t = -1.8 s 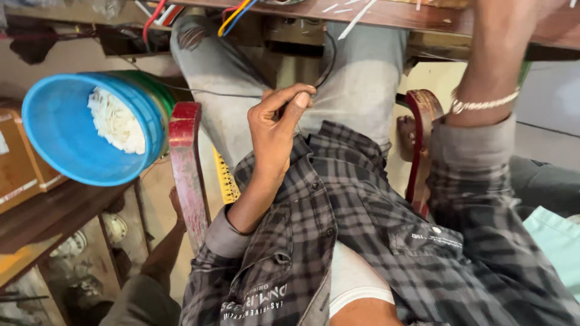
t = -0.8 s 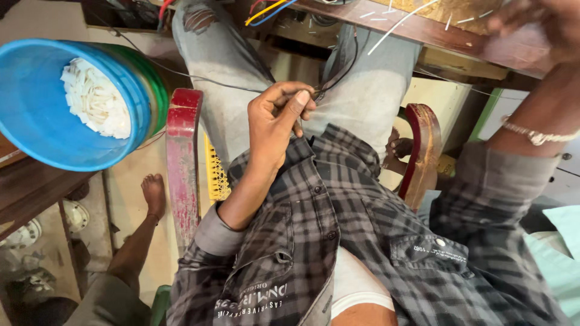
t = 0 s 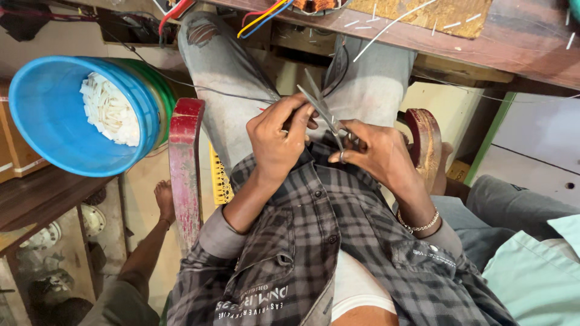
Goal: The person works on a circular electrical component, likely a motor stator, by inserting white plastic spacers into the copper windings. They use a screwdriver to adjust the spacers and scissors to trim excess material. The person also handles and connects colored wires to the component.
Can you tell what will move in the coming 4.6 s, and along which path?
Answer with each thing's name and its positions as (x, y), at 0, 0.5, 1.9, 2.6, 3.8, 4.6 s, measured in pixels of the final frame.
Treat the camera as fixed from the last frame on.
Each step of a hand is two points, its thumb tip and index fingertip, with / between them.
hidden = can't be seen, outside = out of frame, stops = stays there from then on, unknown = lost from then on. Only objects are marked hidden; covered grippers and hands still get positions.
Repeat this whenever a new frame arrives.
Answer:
metal scissors: (328, 118) (506, 6) outside stops
short red wire: (265, 110) hidden (330, 109) (335, 102) (334, 125) (351, 101)
thin black wire: (236, 95) (229, 93) (231, 91) (231, 95) hidden (212, 106)
left hand: (309, 105)/(311, 99) (303, 96)/(306, 91) (324, 108)/(318, 107) (324, 103)/(319, 100) (300, 113)/(298, 112) (288, 104)/(297, 97)
right hand: (334, 158)/(341, 129) (459, 23)/outside (333, 110)/(332, 109) (333, 114)/(337, 98) (347, 129)/(336, 128) (344, 94)/(340, 87)

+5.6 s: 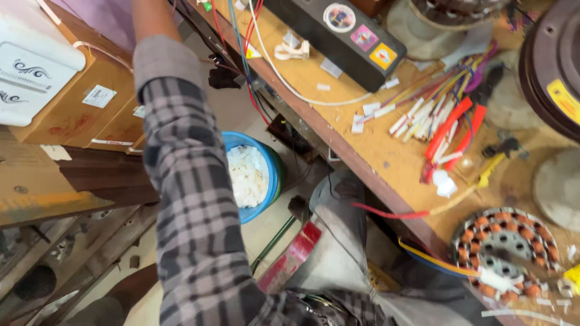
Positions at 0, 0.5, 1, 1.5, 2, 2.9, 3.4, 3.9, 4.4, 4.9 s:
thin black wire: hidden hidden hidden (367, 278) (374, 277) (392, 291) stops
copper-wound motor stator with colored leads: (490, 264) (490, 264) (490, 264) (490, 264) (490, 264) (490, 264) (490, 264) (490, 264) (476, 251) (478, 248)

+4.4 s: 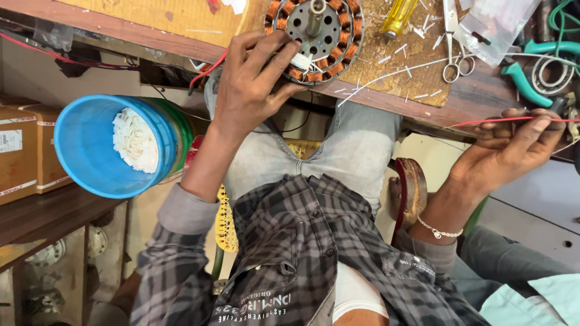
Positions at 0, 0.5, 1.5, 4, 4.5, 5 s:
copper-wound motor stator with colored leads: (314, 36) (315, 31) (326, 29) (301, 35) (330, 31) (336, 35)
left hand: (298, 89)/(294, 43) (300, 82)/(319, 50) (284, 78)/(300, 34) (262, 57)/(269, 54) unknown
right hand: (544, 120)/(536, 117) (529, 122)/(518, 121) (536, 119)/(530, 117) outside outside outside

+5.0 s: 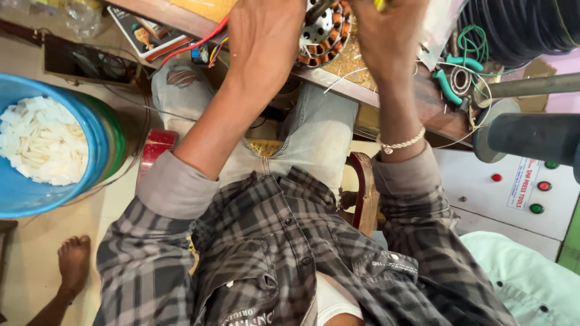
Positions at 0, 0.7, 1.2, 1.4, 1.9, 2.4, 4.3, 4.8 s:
copper-wound motor stator with colored leads: (319, 27) (322, 24) (322, 17) (312, 11) (297, 19) stops
left hand: (282, 12)/(284, 10) (284, 13)/(280, 8) outside outside (258, 17)/(251, 8) (217, 10)/(233, 9) outside outside

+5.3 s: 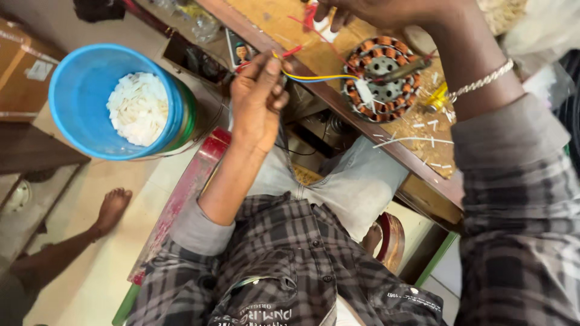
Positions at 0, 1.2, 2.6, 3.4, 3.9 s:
left hand: (274, 63)/(279, 58) (367, 7)/(365, 2) (393, 44)/(387, 43) (407, 47)/(409, 44) (399, 56)/(404, 47)
right hand: outside/(309, 9) (369, 31)/outside (413, 43)/(422, 14) (432, 36)/(435, 37) (419, 52)/(430, 43)

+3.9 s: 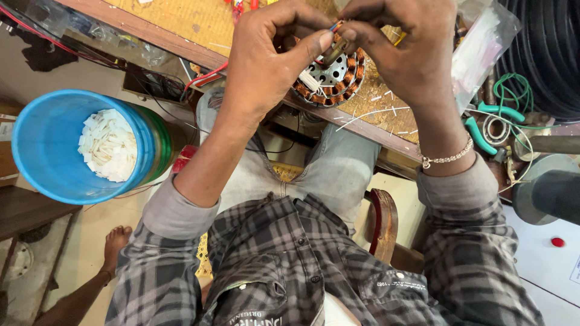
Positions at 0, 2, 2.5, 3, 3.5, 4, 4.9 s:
left hand: (327, 38)/(330, 28) (248, 31)/(246, 32) (268, 24)/(268, 22) (332, 41)/(337, 30) (335, 44)/(331, 37) (335, 42)/(332, 34) (330, 44)/(327, 36)
right hand: (346, 30)/(353, 19) (337, 27)/(321, 24) (339, 48)/(310, 45) (365, 35)/(360, 32) (352, 41)/(354, 38) (350, 39)/(351, 34) (351, 37)/(346, 33)

